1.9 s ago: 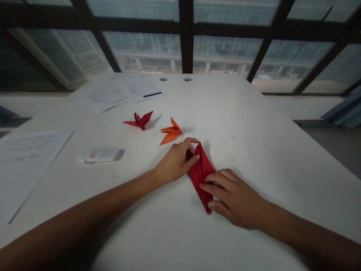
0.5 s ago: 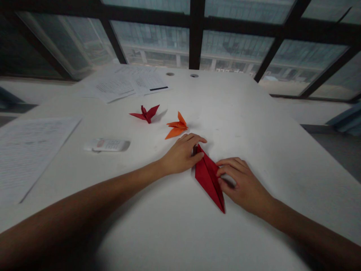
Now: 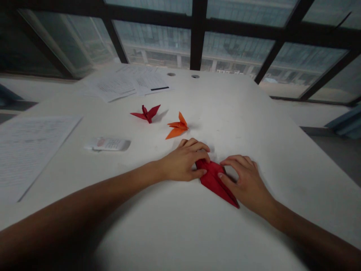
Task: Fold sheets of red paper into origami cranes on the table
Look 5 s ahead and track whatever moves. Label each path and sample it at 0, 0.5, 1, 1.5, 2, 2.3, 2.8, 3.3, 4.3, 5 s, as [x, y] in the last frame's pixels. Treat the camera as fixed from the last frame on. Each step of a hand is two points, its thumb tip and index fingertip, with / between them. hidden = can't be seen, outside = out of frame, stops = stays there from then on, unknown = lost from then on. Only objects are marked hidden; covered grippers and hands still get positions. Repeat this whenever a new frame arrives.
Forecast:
red paper origami crane: [215, 179] [212, 180] [213, 179] [214, 179] [216, 177] [217, 177] [215, 176] [213, 175] [218, 168] [215, 170]
left hand: [205, 173]/[208, 165] [209, 177]/[215, 172] [211, 176]/[212, 176] [216, 185]/[212, 174] [214, 180]/[212, 168] [214, 179]/[211, 173] [211, 184]/[217, 157] [210, 183]/[219, 156] [208, 167]/[223, 161] [211, 172]/[213, 168]
right hand: [221, 173]/[220, 167] [219, 183]/[213, 181] [221, 181]/[218, 181] [219, 182]/[219, 184] [221, 178]/[220, 180] [222, 181]/[218, 178] [222, 180]/[219, 183] [222, 179]/[219, 184] [228, 174]/[221, 176] [220, 172]/[219, 173]

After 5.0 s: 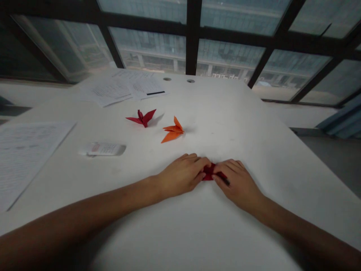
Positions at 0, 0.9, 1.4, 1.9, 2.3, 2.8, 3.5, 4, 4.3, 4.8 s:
red paper origami crane: [210, 172] [209, 174] [210, 176] [209, 174] [208, 169] [219, 163] [214, 166] [212, 164] [215, 165] [214, 159]
left hand: [206, 174]/[208, 171] [210, 181]/[206, 175] [206, 185]/[210, 186] [207, 179]/[208, 181] [208, 180]/[213, 153] [223, 181]/[210, 170] [214, 162]/[206, 149] [209, 163]/[213, 142] [211, 169]/[220, 149] [209, 168]/[215, 161]
right hand: [215, 175]/[214, 175] [215, 175]/[212, 175] [217, 177]/[212, 181] [212, 182]/[210, 178] [219, 171]/[218, 174] [220, 168]/[227, 169] [218, 165]/[221, 160] [217, 165]/[218, 168] [218, 164]/[223, 163] [219, 166]/[216, 156]

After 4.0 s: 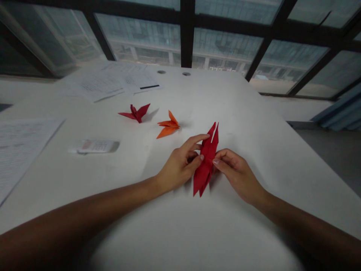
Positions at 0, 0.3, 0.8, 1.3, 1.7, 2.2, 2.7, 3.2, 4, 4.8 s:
red paper origami crane: [208, 159] [211, 160] [210, 154] [210, 159] [209, 157] [212, 147] [214, 145] [212, 149] [219, 165] [222, 180]
left hand: [205, 157]/[208, 136] [207, 163]/[215, 143] [205, 163]/[211, 156] [209, 159]/[209, 136] [207, 158]/[210, 132] [210, 165]/[217, 154] [206, 171]/[221, 159] [212, 163]/[203, 160] [212, 177]/[209, 173] [206, 182]/[212, 180]
right hand: [213, 159]/[214, 162] [214, 159]/[219, 158] [215, 160]/[212, 150] [213, 158]/[220, 151] [215, 161]/[212, 160] [217, 163]/[213, 160] [217, 162]/[220, 158] [213, 160]/[217, 156] [213, 167]/[215, 163] [221, 170]/[219, 169]

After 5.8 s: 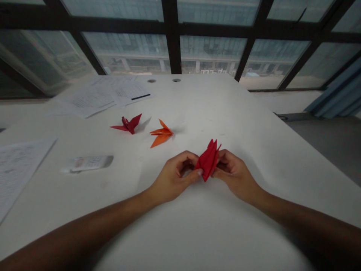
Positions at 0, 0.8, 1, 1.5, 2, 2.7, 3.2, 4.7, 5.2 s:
left hand: [204, 172]/[200, 168] [204, 171]/[197, 168] [206, 172]/[195, 159] [204, 161]/[198, 155] [204, 163]/[201, 161] [209, 182]/[208, 180] [202, 172]/[201, 169] [204, 165]/[201, 161] [204, 167]/[199, 164]
right hand: [209, 170]/[212, 164] [208, 166]/[212, 164] [209, 166]/[213, 164] [209, 162]/[209, 153] [210, 159]/[209, 159] [211, 166]/[213, 162] [215, 166]/[221, 162] [214, 160]/[215, 157] [215, 163]/[213, 161]

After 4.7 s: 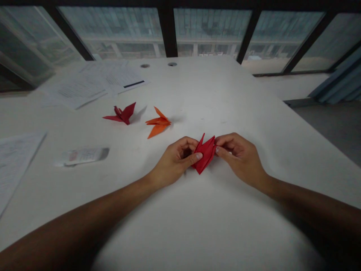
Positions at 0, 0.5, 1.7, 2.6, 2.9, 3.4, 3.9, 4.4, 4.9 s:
red paper origami crane: [204, 154] [205, 154] [199, 147] [198, 143] [205, 151] [209, 154] [206, 156] [200, 134] [198, 137]
left hand: [205, 155]/[201, 150] [205, 157]/[199, 153] [198, 147]/[192, 145] [197, 146]/[191, 143] [202, 153]/[198, 148] [203, 156]/[201, 145] [200, 156]/[202, 157] [180, 133]/[173, 120] [177, 135]/[175, 124]
right hand: [215, 149]/[216, 146] [216, 151]/[214, 150] [214, 148]/[214, 137] [224, 133]/[219, 128] [218, 139]/[215, 143] [215, 148]/[214, 152] [212, 153]/[213, 157] [223, 132]/[229, 139] [221, 135]/[227, 141]

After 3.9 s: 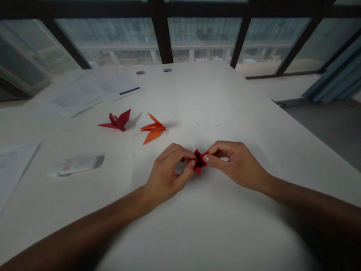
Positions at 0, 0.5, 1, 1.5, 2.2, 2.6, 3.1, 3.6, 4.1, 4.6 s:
red paper origami crane: [199, 161] [193, 140] [192, 142] [194, 145] [194, 145] hidden hidden hidden hidden hidden
left hand: [193, 161]/[195, 161] [174, 139]/[167, 126] [172, 141]/[170, 130] [160, 133]/[161, 136] outside outside outside outside outside outside
right hand: [205, 158]/[206, 161] [216, 136]/[222, 143] [215, 139]/[221, 144] [223, 135]/[227, 135] outside outside outside outside outside unknown

